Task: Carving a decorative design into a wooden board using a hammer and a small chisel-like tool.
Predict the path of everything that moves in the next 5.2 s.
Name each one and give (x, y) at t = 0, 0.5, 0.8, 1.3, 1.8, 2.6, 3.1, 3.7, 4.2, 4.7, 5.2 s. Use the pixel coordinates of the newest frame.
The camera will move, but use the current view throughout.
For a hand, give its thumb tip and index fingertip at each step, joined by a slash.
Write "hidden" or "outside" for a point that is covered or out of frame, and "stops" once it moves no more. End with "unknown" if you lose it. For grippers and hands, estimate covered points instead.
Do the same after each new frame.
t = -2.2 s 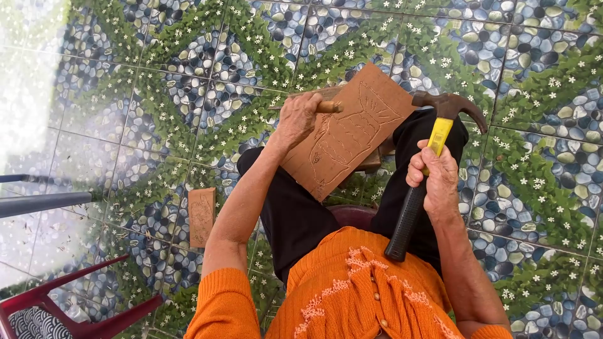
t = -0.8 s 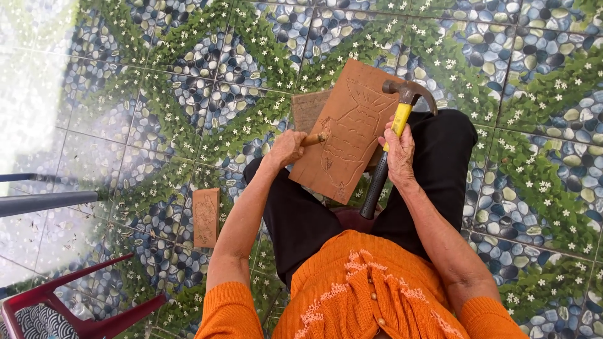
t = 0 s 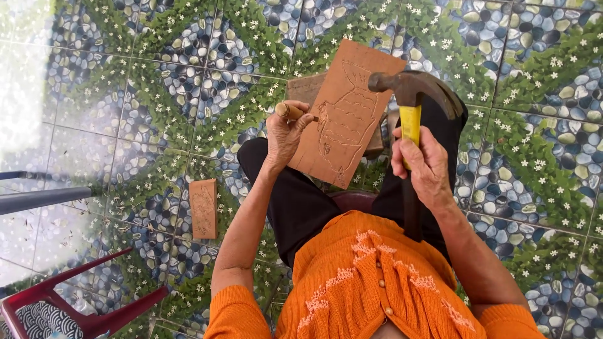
claw hammer with yellow and black handle: (411, 137) (418, 156) (408, 155) (412, 153) (425, 160) (437, 147) (431, 141) (446, 138) (440, 140) (424, 147) (424, 147)
small wooden-handled chisel: (296, 114) (317, 113) (320, 112) (338, 116) (347, 113) (361, 108) (361, 104) (360, 103) (353, 98) (344, 96) (341, 98)
left hand: (312, 113)/(305, 110) (336, 118)/(326, 113) (340, 118)/(331, 110) (351, 125)/(346, 116) (354, 125)/(347, 117) (358, 123)/(354, 115) (359, 119)/(354, 111) (359, 118)/(355, 110) (355, 111)/(350, 104) (351, 109)/(341, 104) (348, 110)/(339, 105)
right hand: (404, 140)/(395, 136) (420, 164)/(406, 159) (409, 163)/(396, 156) (415, 162)/(403, 154) (428, 169)/(431, 139) (439, 155)/(452, 122) (435, 146)/(446, 115) (451, 143)/(466, 109) (444, 144)/(455, 113) (428, 152)/(435, 121) (427, 152)/(431, 121)

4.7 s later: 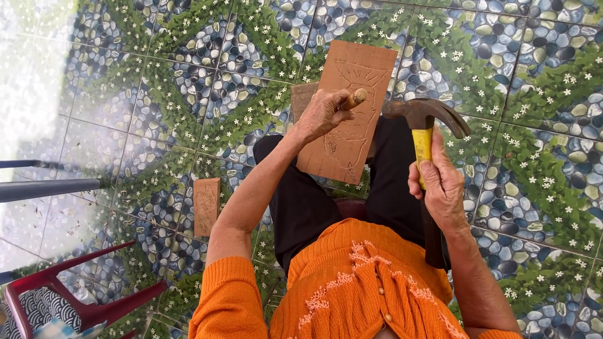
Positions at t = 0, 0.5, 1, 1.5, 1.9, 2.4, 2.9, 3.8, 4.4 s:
claw hammer with yellow and black handle: (424, 158) (424, 159) (425, 151) (413, 143) (418, 145) (410, 152) (424, 142) (406, 151) (414, 140)
small wooden-handled chisel: (348, 104) (345, 106) (344, 108) (343, 108) (340, 106) (344, 108) (341, 109) (333, 107) (336, 108)
right hand: (428, 163)/(436, 133) (427, 164)/(432, 132) (425, 160)/(437, 124) (414, 151)/(430, 118) (421, 151)/(431, 118) (413, 161)/(421, 128) (426, 152)/(443, 117) (408, 158)/(415, 126) (415, 148)/(429, 113)

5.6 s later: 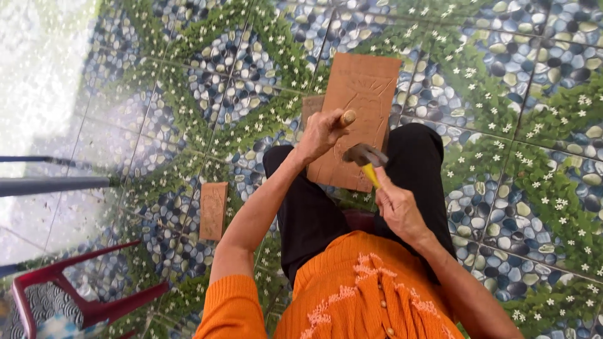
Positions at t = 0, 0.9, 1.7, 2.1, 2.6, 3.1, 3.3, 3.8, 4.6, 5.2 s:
claw hammer with yellow and black handle: (374, 179) (425, 149) (414, 149) (413, 155) (412, 158) (396, 154) (417, 153) (426, 151) (410, 156) (416, 158)
right hand: (379, 189)/(375, 166) (426, 158)/(443, 124) (417, 155)/(426, 124) (414, 163)/(421, 133) (413, 166)/(418, 136) (398, 164)/(398, 136) (421, 162)/(430, 128) (428, 163)/(441, 127) (413, 166)/(419, 134) (418, 169)/(426, 135)

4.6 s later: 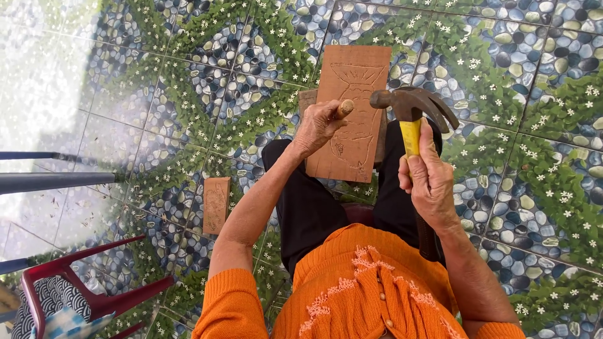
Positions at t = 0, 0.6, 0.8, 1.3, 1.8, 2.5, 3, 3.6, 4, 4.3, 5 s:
claw hammer with yellow and black handle: (412, 149) (417, 150) (393, 147) (407, 143) (378, 144) (421, 138) (415, 147) (419, 140) (407, 139) (407, 145) (393, 143)
right hand: (414, 158)/(421, 126) (419, 162)/(428, 127) (396, 158)/(395, 131) (409, 153)/(415, 121) (379, 150)/(369, 126) (424, 145)/(435, 109) (416, 157)/(426, 120) (421, 148)/(436, 109) (409, 147)/(416, 113) (406, 155)/(418, 122) (398, 153)/(398, 121)

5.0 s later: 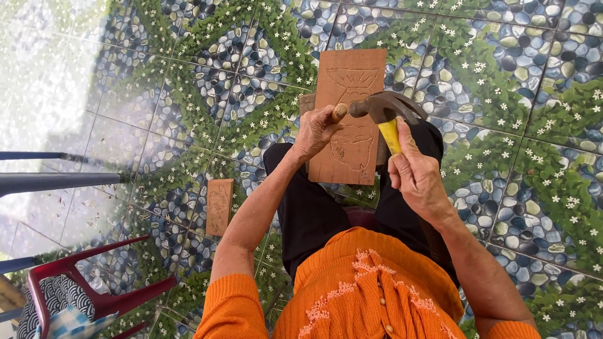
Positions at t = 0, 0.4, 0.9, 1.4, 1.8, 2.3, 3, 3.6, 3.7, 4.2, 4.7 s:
claw hammer with yellow and black handle: (394, 147) (401, 143) (404, 147) (397, 150) (406, 152) (414, 146) (383, 145) (395, 148) (393, 151) (374, 152) (385, 147)
small wooden-handled chisel: (333, 118) (333, 117) (328, 121) (329, 123) (333, 123) (333, 122) (335, 120) (322, 123) (323, 123) (326, 123) (320, 126)
right hand: (399, 156)/(399, 125) (400, 152)/(410, 117) (405, 155)/(407, 121) (400, 159)/(400, 126) (408, 163)/(410, 127) (416, 156)/(422, 117) (386, 157)/(383, 130) (398, 158)/(399, 126) (396, 161)/(395, 127) (377, 162)/(370, 133) (389, 151)/(384, 117)

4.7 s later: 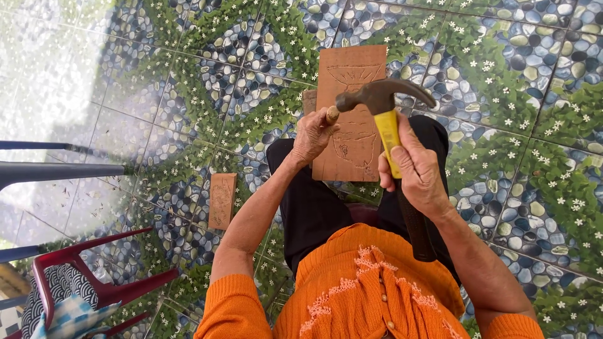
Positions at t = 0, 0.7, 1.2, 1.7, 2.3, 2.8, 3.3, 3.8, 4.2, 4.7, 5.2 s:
claw hammer with yellow and black handle: (391, 144) (403, 151) (396, 140) (415, 133) (403, 141) (414, 142) (429, 141) (438, 148) (443, 168) (438, 183) (429, 185)
small wooden-handled chisel: (326, 121) (332, 122) (329, 122) (336, 120) (341, 119) (345, 118) (351, 118) (348, 117) (303, 74) (315, 74) (347, 85)
large wooden board with fish carving: (349, 114) (349, 114) (349, 114) (349, 114) (349, 114) (349, 114) (349, 114) (349, 114) (346, 116) (345, 116) (363, 130)
left hand: (341, 125)/(330, 123) (346, 127)/(338, 123) (343, 127)/(334, 124) (348, 126)/(338, 124) (350, 128)/(342, 123) (352, 130)/(346, 124) (354, 130)/(350, 125) (352, 128)/(346, 120) (302, 82)/(303, 74) (319, 84)/(313, 62) (350, 95)/(346, 81)
right hand: (395, 149)/(392, 114) (407, 158)/(408, 121) (399, 148)/(402, 113) (418, 142)/(429, 104) (406, 151)/(411, 115) (418, 152)/(424, 116) (434, 150)/(443, 114) (443, 144)/(445, 115) (436, 160)/(432, 150) (428, 181)/(427, 164) (430, 183)/(417, 168)

